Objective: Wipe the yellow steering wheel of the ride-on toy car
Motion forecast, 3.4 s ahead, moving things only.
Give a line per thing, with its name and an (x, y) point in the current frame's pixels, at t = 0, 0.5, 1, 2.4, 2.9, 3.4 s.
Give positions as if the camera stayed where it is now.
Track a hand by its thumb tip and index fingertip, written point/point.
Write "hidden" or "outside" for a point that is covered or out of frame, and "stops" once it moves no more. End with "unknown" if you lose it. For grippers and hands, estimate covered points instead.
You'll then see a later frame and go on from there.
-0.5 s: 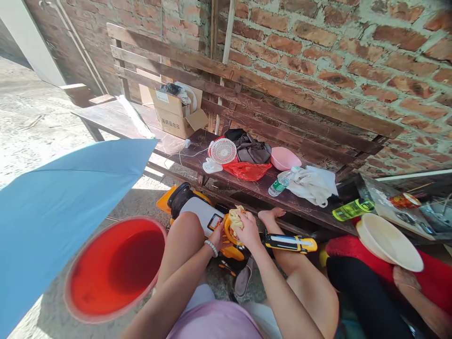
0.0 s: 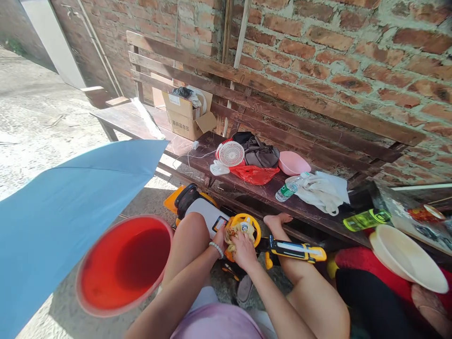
pale yellow cloth: (234, 238) (242, 227) (245, 223) (242, 219) (240, 243) (245, 210)
right hand: (236, 249)/(231, 241) (247, 237)/(240, 223) (250, 230)/(247, 218) (245, 224)/(247, 214) (236, 251)/(242, 238) (243, 224)/(239, 212)

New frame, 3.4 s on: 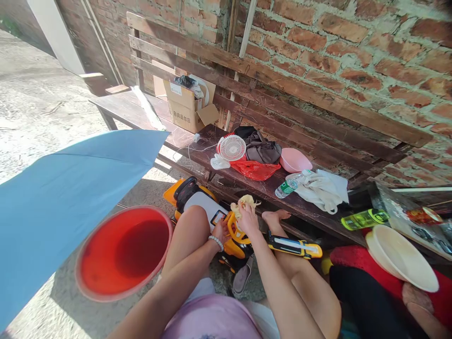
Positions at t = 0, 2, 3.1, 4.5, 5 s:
pale yellow cloth: (244, 205) (235, 243) (236, 239) (242, 235) (242, 213)
right hand: (241, 219)/(238, 208) (233, 254)/(233, 245) (229, 251)/(230, 241) (232, 243)/(232, 244) (230, 218)/(229, 218)

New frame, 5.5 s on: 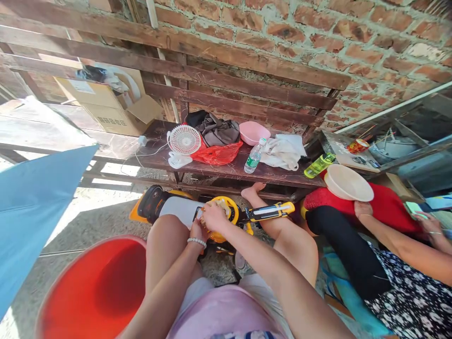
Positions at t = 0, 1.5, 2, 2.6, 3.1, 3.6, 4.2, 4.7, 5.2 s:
pale yellow cloth: (220, 206) (214, 235) (209, 216) (228, 235) (212, 197) (221, 205) (219, 214) (218, 222) (215, 197)
left hand: (198, 219)/(204, 213) (210, 216)/(212, 215) (198, 216)/(207, 211) (214, 218)/(212, 219) (214, 219)/(211, 217) (216, 216)/(213, 218) (216, 217)/(212, 219) (210, 216)/(213, 216) (200, 217)/(209, 216)
right hand: (206, 222)/(206, 221) (217, 238)/(214, 228) (209, 226)/(205, 226) (231, 247)/(226, 232) (217, 210)/(205, 201) (225, 205)/(227, 197) unknown

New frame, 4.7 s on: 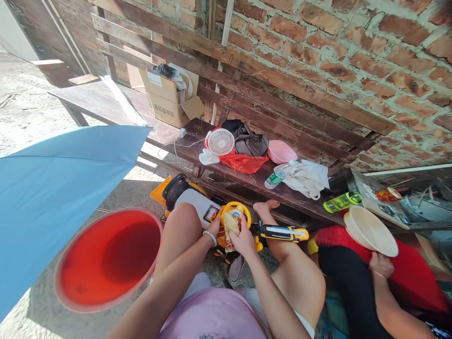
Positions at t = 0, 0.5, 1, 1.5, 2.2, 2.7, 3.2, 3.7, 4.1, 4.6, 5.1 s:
pale yellow cloth: (231, 225) (234, 201) (234, 226) (234, 218) (238, 211) (230, 229) (234, 203) (233, 215) (237, 231) (229, 215) (235, 226)
left hand: (224, 217)/(227, 219) (214, 215)/(223, 217) unknown
right hand: (233, 232)/(241, 214) (230, 208)/(226, 205) (234, 243)/(227, 240) (237, 231)/(232, 214) (241, 212)/(242, 206) (228, 240)/(232, 225) (236, 213)/(238, 195) (231, 228)/(227, 222) (236, 244)/(231, 237) (233, 219)/(231, 209) (237, 237)/(237, 226)

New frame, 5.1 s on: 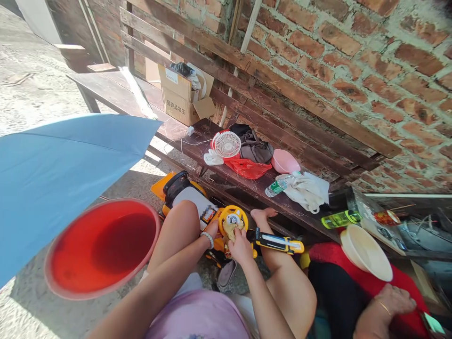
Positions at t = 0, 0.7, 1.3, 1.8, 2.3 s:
pale yellow cloth: (232, 230) (223, 235) (230, 233) (234, 219) (230, 230)
right hand: (232, 241)/(234, 230) (222, 239)/(219, 225) (234, 233)/(237, 220) (237, 222)/(240, 213) (232, 238)/(236, 225)

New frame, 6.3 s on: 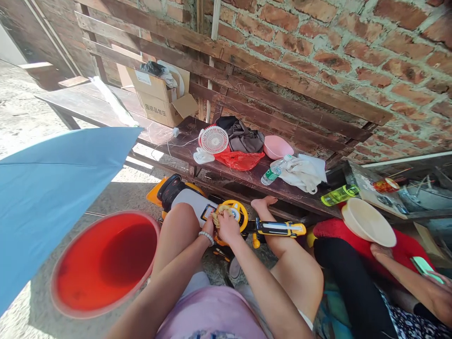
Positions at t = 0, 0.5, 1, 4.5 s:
pale yellow cloth: (220, 218) (229, 232) (218, 220) (229, 211)
right hand: (220, 226)/(219, 219) (235, 241)/(231, 230) (221, 215)/(218, 216) (233, 207)/(234, 202)

